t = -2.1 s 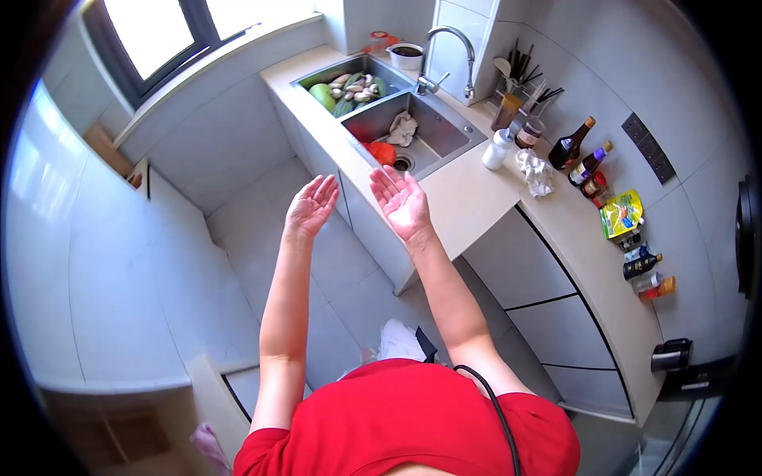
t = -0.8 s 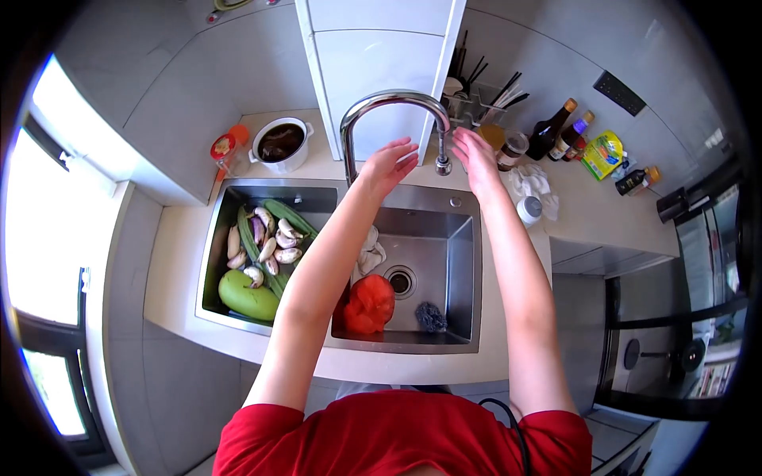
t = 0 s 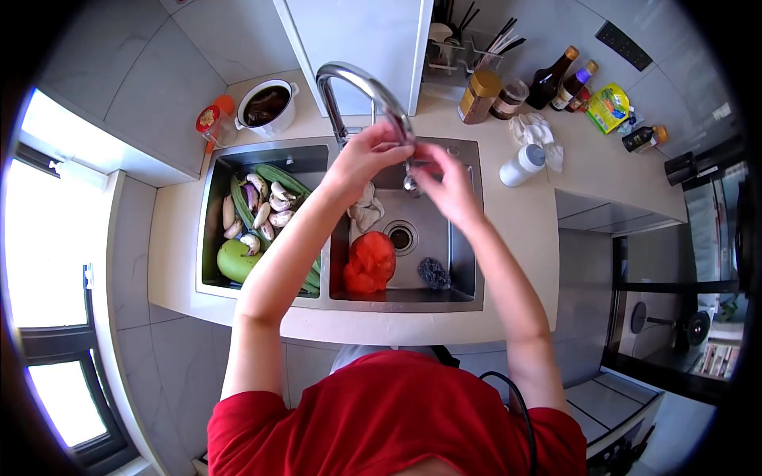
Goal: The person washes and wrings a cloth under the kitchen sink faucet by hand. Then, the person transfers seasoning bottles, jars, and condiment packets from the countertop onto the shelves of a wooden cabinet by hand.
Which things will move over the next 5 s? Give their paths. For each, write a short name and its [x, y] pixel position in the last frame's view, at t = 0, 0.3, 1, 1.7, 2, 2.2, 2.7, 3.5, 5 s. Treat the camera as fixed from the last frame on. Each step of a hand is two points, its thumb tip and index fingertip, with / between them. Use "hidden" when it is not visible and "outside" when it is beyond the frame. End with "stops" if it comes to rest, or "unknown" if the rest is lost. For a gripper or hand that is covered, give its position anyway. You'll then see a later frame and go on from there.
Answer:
white dishcloth: [366, 211] [366, 211] [366, 211] [366, 211] [366, 211] [366, 211] [366, 211] [366, 211] [408, 205]
curved chrome faucet spout: [367, 83] [334, 110] [329, 108] [329, 108] [329, 108] [329, 108] [329, 108] [334, 113] [392, 89]
left hand: [408, 149]/[409, 135] [361, 181]/[364, 161] [335, 223]/[345, 219] [354, 221]/[359, 216] [348, 159]/[348, 150] [357, 106]/[362, 106] [373, 101]/[378, 110] [365, 213]/[359, 194] [396, 188]/[407, 190]
right hand: [412, 172]/[413, 149] [370, 202]/[373, 175] [397, 162]/[390, 161] [372, 119]/[369, 113] [375, 118]/[373, 114] [378, 117]/[374, 112] [388, 121]/[380, 113] [376, 218]/[377, 195] [429, 204]/[423, 211]

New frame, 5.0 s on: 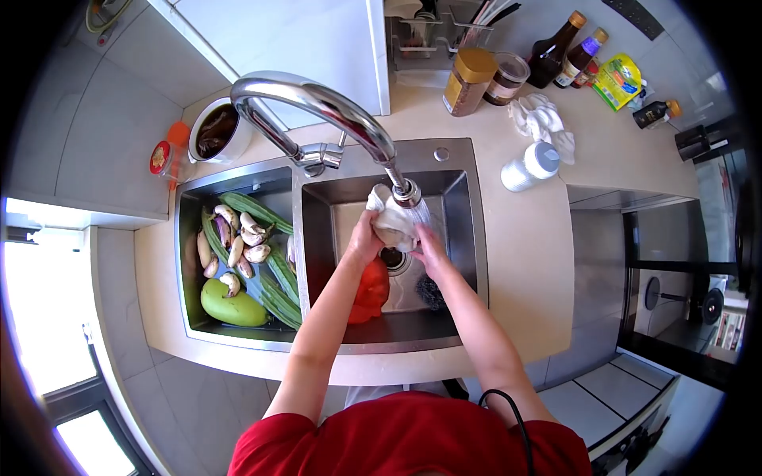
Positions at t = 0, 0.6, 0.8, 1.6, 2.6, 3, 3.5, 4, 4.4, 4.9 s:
white dishcloth: [394, 221] [419, 238] hidden hidden [403, 234] [417, 228] [421, 227] [424, 225] [419, 222] [412, 225]
left hand: [375, 210]/[390, 208] [410, 218]/[423, 217] [408, 215]/[418, 217] [420, 213]/[420, 210] [388, 205]/[404, 204] [414, 217]/[425, 217] [415, 206]/[423, 202] [413, 203]/[421, 197] [413, 206]/[427, 204] [408, 206]/[420, 203]
right hand: [417, 223]/[413, 228] [420, 201]/[435, 193] [409, 229]/[414, 217] [418, 222]/[427, 210] [420, 219]/[420, 218] [429, 206]/[436, 195] [417, 219]/[426, 212] [419, 218]/[427, 219] [431, 202]/[433, 204] [419, 213]/[421, 203]

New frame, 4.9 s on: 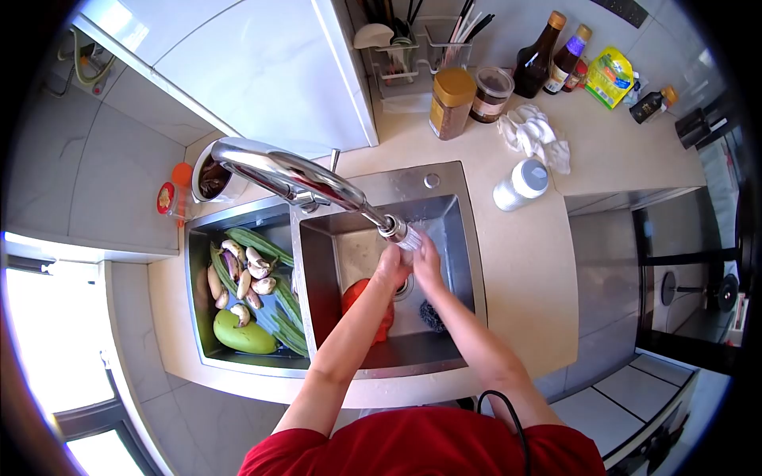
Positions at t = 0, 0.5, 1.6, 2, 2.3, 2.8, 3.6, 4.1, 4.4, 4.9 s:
white dishcloth: [407, 253] [423, 254] [405, 254] [410, 263] [390, 255] [390, 247] [394, 268] [397, 261] [411, 258] [412, 256]
left hand: [403, 234]/[415, 230] [408, 227]/[417, 234] [396, 245]/[409, 246] [402, 252]/[398, 261] [391, 250]/[387, 243] [352, 242]/[356, 237] [368, 240]/[404, 237] [392, 245]/[413, 246] [402, 244]/[417, 237] [407, 246]/[417, 240]
right hand: [412, 241]/[414, 230] [415, 245]/[425, 243] [393, 253]/[406, 249] [421, 227]/[421, 236] [422, 223]/[426, 230] [432, 240]/[426, 233] [428, 242]/[424, 249] [382, 264]/[390, 261] [423, 243]/[428, 218] [418, 244]/[419, 234]

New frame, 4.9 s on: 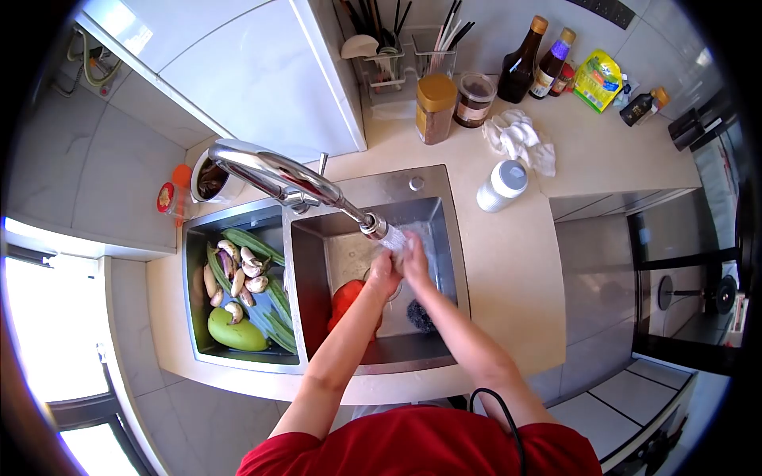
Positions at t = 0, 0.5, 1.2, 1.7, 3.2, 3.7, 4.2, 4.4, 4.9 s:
white dishcloth: [398, 256] [395, 257] [400, 253] [396, 266] [370, 253] [403, 238] [399, 241] [398, 246] [404, 265]
left hand: [393, 247]/[403, 241] [393, 243]/[404, 243] [405, 265]/[402, 246] [378, 241]/[396, 242] [357, 242]/[364, 241] [393, 226]/[395, 221] [385, 238]/[403, 244] [380, 235]/[404, 244] [399, 236]/[403, 239]
right hand: [403, 244]/[404, 235] [398, 258]/[404, 245] [399, 222]/[396, 230] [408, 255]/[406, 237] [404, 214]/[402, 218] [395, 255]/[405, 220] [405, 221]/[399, 218] [410, 231]/[409, 219] [402, 244]/[394, 248]

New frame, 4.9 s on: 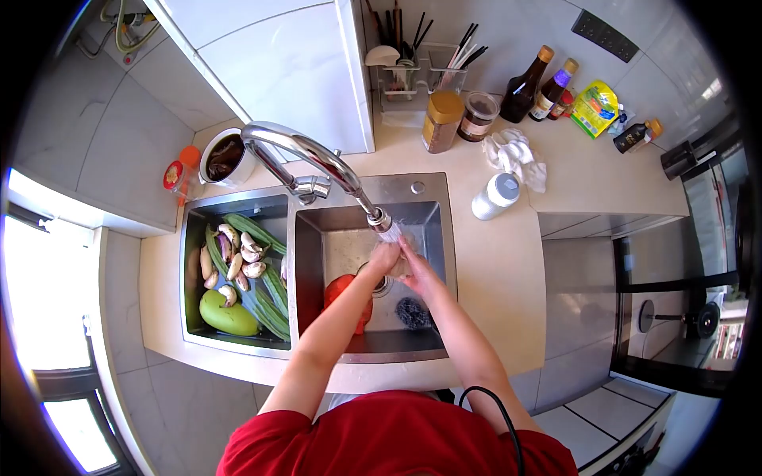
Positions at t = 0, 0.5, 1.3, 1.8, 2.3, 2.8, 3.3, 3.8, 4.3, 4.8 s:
white dishcloth: [399, 262] [384, 264] [381, 252] [384, 244] [382, 231] [401, 256] [404, 246] [391, 250] [396, 241] [392, 252]
left hand: [396, 235]/[398, 239] [390, 238]/[396, 219] [389, 250]/[372, 245] [381, 244]/[384, 242] [336, 248]/[341, 246] [382, 247]/[390, 222] [402, 247]/[398, 228] [364, 245]/[360, 243] [372, 227]/[380, 226] [382, 237]/[401, 243]
right hand: [401, 241]/[392, 245] [385, 262]/[374, 265] [382, 268]/[388, 256] [393, 245]/[398, 240] [431, 214]/[432, 215] [390, 239]/[385, 233] [410, 231]/[398, 222] [414, 226]/[401, 221] [395, 239]/[393, 234] [401, 263]/[395, 247]

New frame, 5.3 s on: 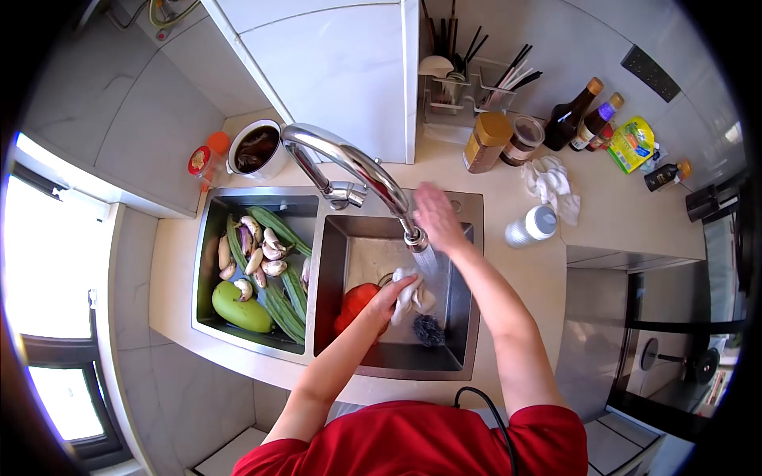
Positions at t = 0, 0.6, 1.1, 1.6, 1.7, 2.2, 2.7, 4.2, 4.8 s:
white dishcloth: [411, 294] [425, 263] [427, 257] [396, 287] [391, 287] [391, 291] [397, 299] hidden [406, 356]
left hand: [414, 273]/[423, 278] [418, 249]/[428, 247] [419, 245]/[435, 240] [384, 274]/[400, 270] [379, 274]/[394, 269] [377, 269]/[394, 266] [384, 265]/[408, 267] [412, 307]/[407, 312] [382, 348]/[399, 327]
right hand: [417, 213]/[420, 190] [437, 250]/[435, 248] [423, 209]/[419, 213] [373, 185]/[372, 171] [375, 190]/[371, 172] [427, 211]/[420, 207] [400, 297]/[381, 301] [391, 342]/[400, 339] [452, 350]/[434, 353]

